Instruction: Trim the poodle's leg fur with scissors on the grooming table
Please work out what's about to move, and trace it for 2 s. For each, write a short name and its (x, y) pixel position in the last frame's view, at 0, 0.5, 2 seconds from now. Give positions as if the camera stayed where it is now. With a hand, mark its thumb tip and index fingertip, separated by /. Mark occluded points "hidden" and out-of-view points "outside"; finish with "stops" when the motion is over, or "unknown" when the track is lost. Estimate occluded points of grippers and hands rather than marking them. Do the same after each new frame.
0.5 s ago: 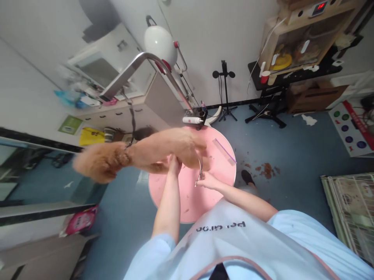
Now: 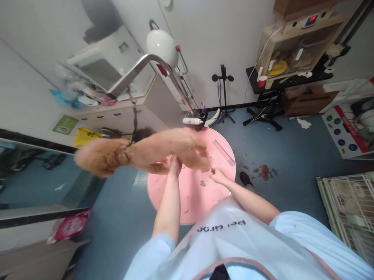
curved metal grooming scissors: (211, 170) (221, 165) (208, 171)
metal grooming comb: (224, 152) (214, 162) (221, 172)
right hand: (211, 175)/(212, 172) (215, 167)/(218, 172) (208, 184)/(207, 179)

